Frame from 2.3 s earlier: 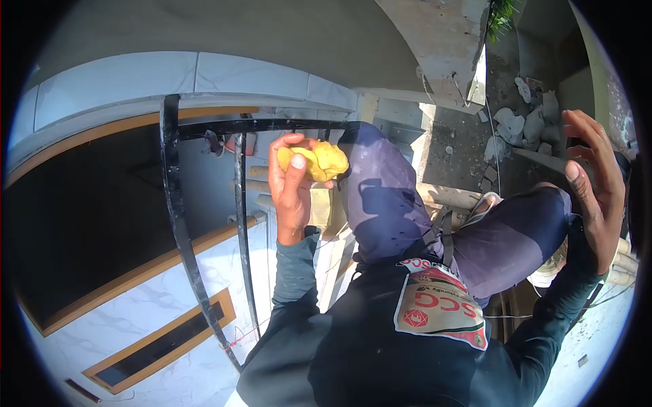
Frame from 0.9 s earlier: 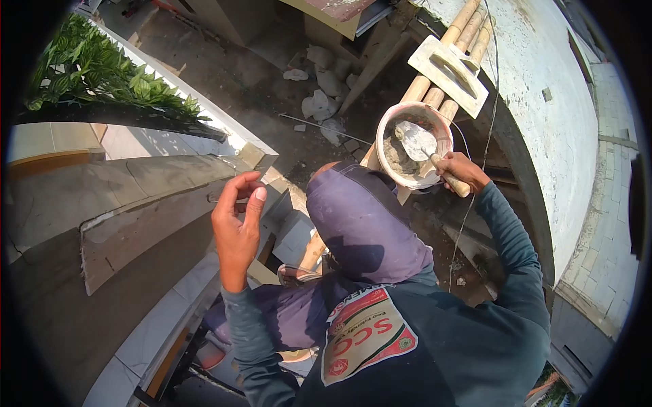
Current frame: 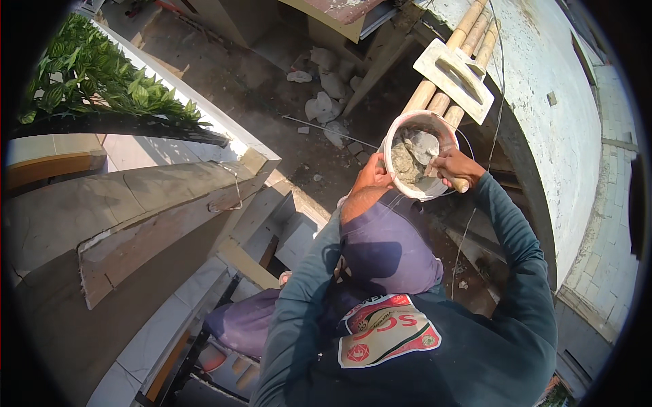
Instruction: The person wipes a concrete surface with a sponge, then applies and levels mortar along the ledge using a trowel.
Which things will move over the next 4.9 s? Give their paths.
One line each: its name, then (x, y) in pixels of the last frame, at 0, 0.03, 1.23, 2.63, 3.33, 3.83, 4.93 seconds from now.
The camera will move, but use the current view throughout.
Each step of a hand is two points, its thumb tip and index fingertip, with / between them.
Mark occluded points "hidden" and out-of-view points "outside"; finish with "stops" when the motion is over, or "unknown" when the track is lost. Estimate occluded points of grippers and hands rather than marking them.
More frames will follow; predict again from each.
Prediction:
yellow sponge: hidden hidden (246, 377) (183, 386) (411, 156) (216, 293) hidden
steel trowel with wooden handle: (435, 160) (435, 162) (447, 177) (427, 162) (428, 174) (445, 166) (456, 156)
left hand: (394, 177)/(388, 158) (396, 180)/(391, 162) (208, 286)/(196, 273) (191, 398)/(155, 355) (427, 145)/(428, 142) (217, 291)/(202, 267) (239, 363)/(237, 357)
right hand: (432, 163)/(433, 168) (432, 163)/(432, 169) (443, 181)/(441, 182) (437, 180)/(437, 170) (427, 183)/(430, 172) (449, 178)/(453, 172) (462, 166)/(469, 170)

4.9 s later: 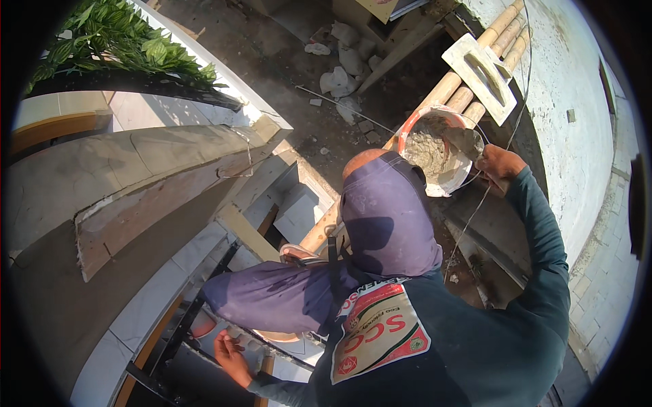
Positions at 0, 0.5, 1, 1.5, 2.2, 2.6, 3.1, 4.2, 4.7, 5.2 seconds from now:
steel trowel with wooden handle: (473, 152) (448, 127) (452, 132) (460, 169) (453, 202) (437, 188) (441, 142) (441, 177) (320, 141) (203, 186)
mortar-stained orange bucket: (436, 151) (436, 150) (432, 150) (433, 155) (429, 164) (431, 160) (431, 157) (440, 165) stops
left hand: (232, 335)/(231, 328) (397, 160)/(394, 135) (409, 151)/(404, 143) (410, 156)/(403, 153) (422, 179)/(415, 175) (409, 172)/(404, 166) (402, 162)/(398, 155) (346, 149)/(342, 126) (121, 275)/(103, 319) (140, 210)/(129, 239)
right hand: (477, 163)/(484, 168) (458, 139)/(458, 138) (468, 154)/(469, 151) (463, 177)/(469, 182) (456, 201)/(458, 206) (446, 181)/(441, 192) (446, 167)/(447, 166) (449, 201)/(443, 200) (358, 202)/(337, 189) (209, 237)/(210, 206)

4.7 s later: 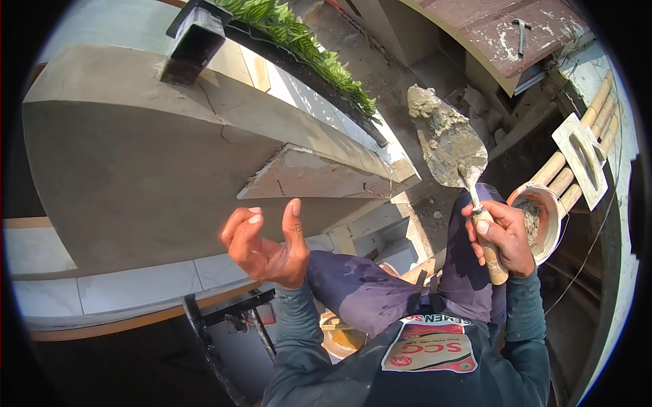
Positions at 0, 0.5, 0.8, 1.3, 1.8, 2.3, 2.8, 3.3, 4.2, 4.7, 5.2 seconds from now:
steel trowel with wooden handle: (466, 175) (361, 184) (365, 199) (408, 178) (377, 205) (390, 172) (391, 213) (372, 210) (363, 172) (383, 177) (342, 187)
left hand: (296, 198)/(263, 214) (313, 174)/(300, 186) (314, 171)/(306, 189) (311, 178)/(281, 198) (327, 168)/(278, 181) (321, 169)/(270, 182) stops
right hand: (479, 224)/(466, 214) (349, 225)/(360, 202) (355, 238)/(365, 218) (413, 214)/(411, 206) (399, 201)/(398, 226) (407, 164)/(402, 182) (413, 194)/(421, 219) (400, 202)/(412, 223) (384, 169)/(393, 187) (395, 177)/(404, 194) (373, 170)/(388, 196)

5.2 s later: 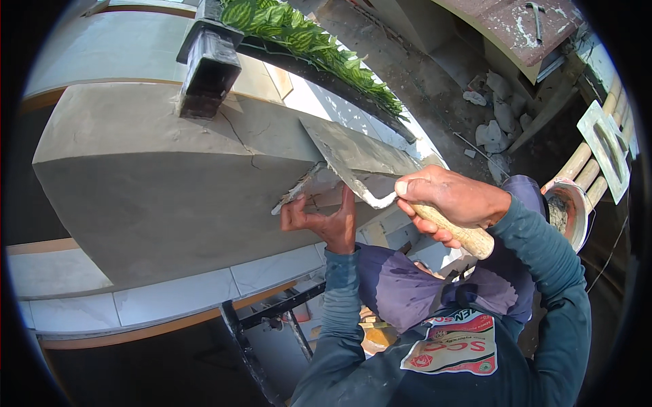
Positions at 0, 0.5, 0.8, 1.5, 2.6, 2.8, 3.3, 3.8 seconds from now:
steel trowel with wooden handle: (374, 201) (428, 120) (407, 122) (383, 179) (405, 210) (372, 168) (430, 187) (429, 178)
right hand: (403, 184)/(419, 208) (445, 137)/(448, 129) (431, 139)/(430, 128) (412, 167)/(416, 182) (427, 187)/(442, 201) (407, 158)/(418, 167) (441, 185)/(445, 196) (437, 175)/(444, 187)

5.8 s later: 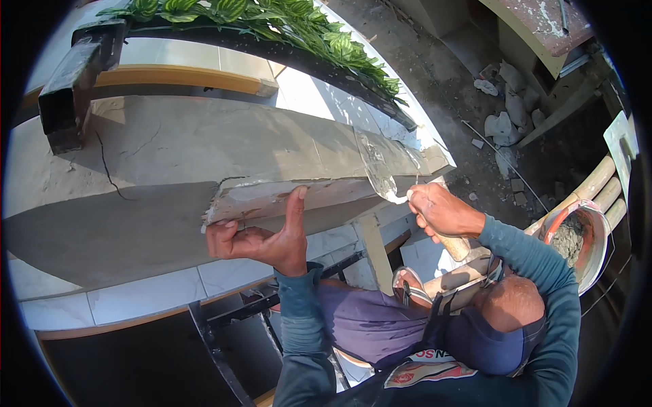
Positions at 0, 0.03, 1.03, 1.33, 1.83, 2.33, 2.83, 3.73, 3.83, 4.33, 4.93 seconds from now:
steel trowel with wooden handle: (393, 196) (394, 207) (381, 189) (400, 179) (345, 219) (417, 181) (461, 179) (609, 255) (614, 252) (581, 243) (587, 241)
bent metal wire clamp: (417, 173) (417, 173) (417, 173) (417, 173) (417, 173) (417, 173) (417, 173) (419, 172) (416, 165) (357, 166) (375, 159)
left hand: (297, 190)/(230, 219) (296, 191)/(229, 220) (299, 192)/(233, 224) (299, 191)/(233, 223) (305, 197)/(241, 226) (319, 189)/(242, 213) (319, 204)/(247, 232) (395, 193)/(401, 195) (391, 193)/(397, 194) (378, 205)/(389, 197) (379, 201)/(391, 200)
right hand: (413, 194)/(420, 213) (416, 203)/(424, 222) (408, 183)/(418, 201) (419, 179)/(429, 195) (391, 201)/(409, 226) (429, 177)/(435, 189) (479, 178)/(481, 199) (602, 288)/(611, 274) (604, 292)/(611, 277) (589, 266)/(592, 255) (588, 263)/(588, 265)

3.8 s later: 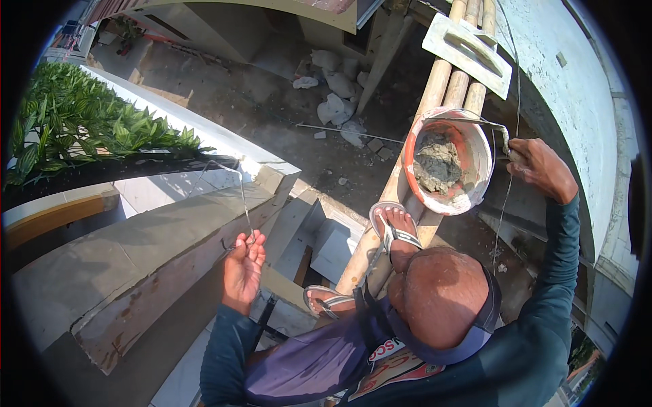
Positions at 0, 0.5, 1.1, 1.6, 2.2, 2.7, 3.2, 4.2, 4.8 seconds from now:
steel trowel with wooden handle: (499, 127) (457, 147) (462, 142) (462, 172) (383, 181) (270, 222) (288, 204) (276, 200) (277, 192)
bent metal wire clamp: (244, 198) (193, 235) (204, 218) (207, 210) (195, 232) (198, 228) (203, 226) (196, 242) (197, 240)
left hand: (239, 238)/(246, 234) (234, 256)/(240, 242) (232, 253)/(243, 244) (235, 252)/(240, 244) (233, 251)/(240, 244) (218, 237)/(235, 244) (221, 236)/(238, 243) (219, 239)/(235, 249) (222, 241)/(236, 247)
right hand: (515, 165)/(513, 149) (481, 158)/(478, 148) (477, 158)/(479, 158) (485, 193)/(476, 175) (400, 214)/(401, 190) (305, 224)/(299, 212) (316, 208)/(311, 193) (299, 200)/(295, 191) (298, 201)/(296, 189)

